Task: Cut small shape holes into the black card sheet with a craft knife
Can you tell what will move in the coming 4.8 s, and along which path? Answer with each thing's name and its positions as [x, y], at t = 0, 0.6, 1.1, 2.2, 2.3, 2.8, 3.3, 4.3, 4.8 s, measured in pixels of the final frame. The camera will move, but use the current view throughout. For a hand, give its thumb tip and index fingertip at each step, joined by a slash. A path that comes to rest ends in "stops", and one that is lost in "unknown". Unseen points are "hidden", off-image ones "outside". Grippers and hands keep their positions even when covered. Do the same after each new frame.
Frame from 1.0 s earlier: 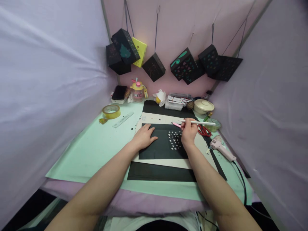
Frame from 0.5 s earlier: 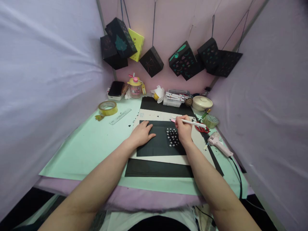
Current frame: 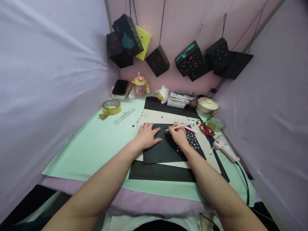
white pen: [179, 127] [179, 128] [179, 128] [179, 128] [180, 128] [184, 126] [184, 131] stops

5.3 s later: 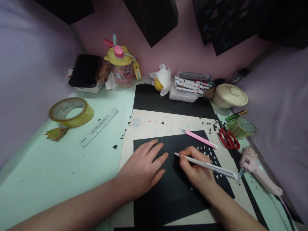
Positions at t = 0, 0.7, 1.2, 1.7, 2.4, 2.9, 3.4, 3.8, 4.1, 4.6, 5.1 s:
white pen: [205, 164] [205, 164] [205, 165] [204, 165] [204, 165] [205, 165] [222, 172] [237, 165] [202, 155] [198, 161] [196, 162]
right hand: [182, 155]/[182, 161] [182, 155]/[182, 161] [181, 156]/[182, 162] [181, 157]/[182, 163] [181, 157]/[181, 163] [182, 156]/[183, 163] [192, 156]/[192, 161] [201, 152]/[200, 151] [178, 150]/[180, 154] [175, 153]/[178, 158] [174, 153]/[179, 159]

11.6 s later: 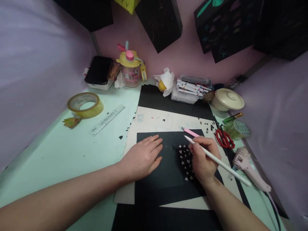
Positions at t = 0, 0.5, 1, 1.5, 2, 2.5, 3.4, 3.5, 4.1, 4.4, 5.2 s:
white pen: [217, 160] [231, 157] [186, 147] [186, 149] [185, 149] [187, 149] [188, 149] [187, 149] [187, 150] [186, 151] [188, 149]
left hand: [161, 158]/[163, 147] [160, 155]/[161, 152] [159, 152]/[157, 156] [158, 150]/[157, 155] [155, 147]/[157, 152] stops
right hand: [195, 143]/[194, 142] [202, 138]/[202, 137] [170, 145]/[171, 148] [170, 147]/[171, 151] [169, 147]/[170, 151] [170, 147]/[171, 151] [171, 147]/[174, 151] [171, 147]/[174, 151] [170, 147]/[172, 151] [169, 148]/[171, 153] [171, 146]/[174, 150]

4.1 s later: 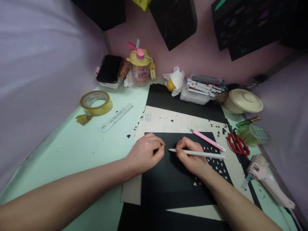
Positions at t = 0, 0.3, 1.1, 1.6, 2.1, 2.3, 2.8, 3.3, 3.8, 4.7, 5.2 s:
white pen: [196, 153] [196, 154] [199, 153] [197, 153] [197, 154] [197, 154] [195, 155] [198, 154] [210, 155] [200, 171] [197, 169]
right hand: [178, 149]/[181, 154] [177, 150]/[179, 155] [179, 147]/[183, 152] [179, 148]/[181, 153] [179, 150]/[182, 155] [178, 151]/[181, 156] [177, 151]/[179, 156] [180, 150]/[183, 154] [186, 145]/[191, 152] [177, 159]/[178, 164] [176, 158]/[177, 163]

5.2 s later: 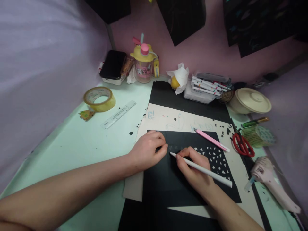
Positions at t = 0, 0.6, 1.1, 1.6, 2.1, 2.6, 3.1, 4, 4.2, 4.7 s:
white pen: [200, 169] [202, 170] [200, 170] [204, 170] [202, 169] [204, 171] [210, 174] [200, 171] [201, 171] [203, 174]
right hand: [178, 156]/[180, 162] [179, 156]/[181, 163] [177, 158]/[179, 164] [180, 158]/[185, 166] [180, 156]/[182, 163] [180, 157]/[185, 165] [185, 158]/[189, 167] [178, 159]/[179, 164] [177, 159]/[179, 164] [179, 159]/[181, 165]

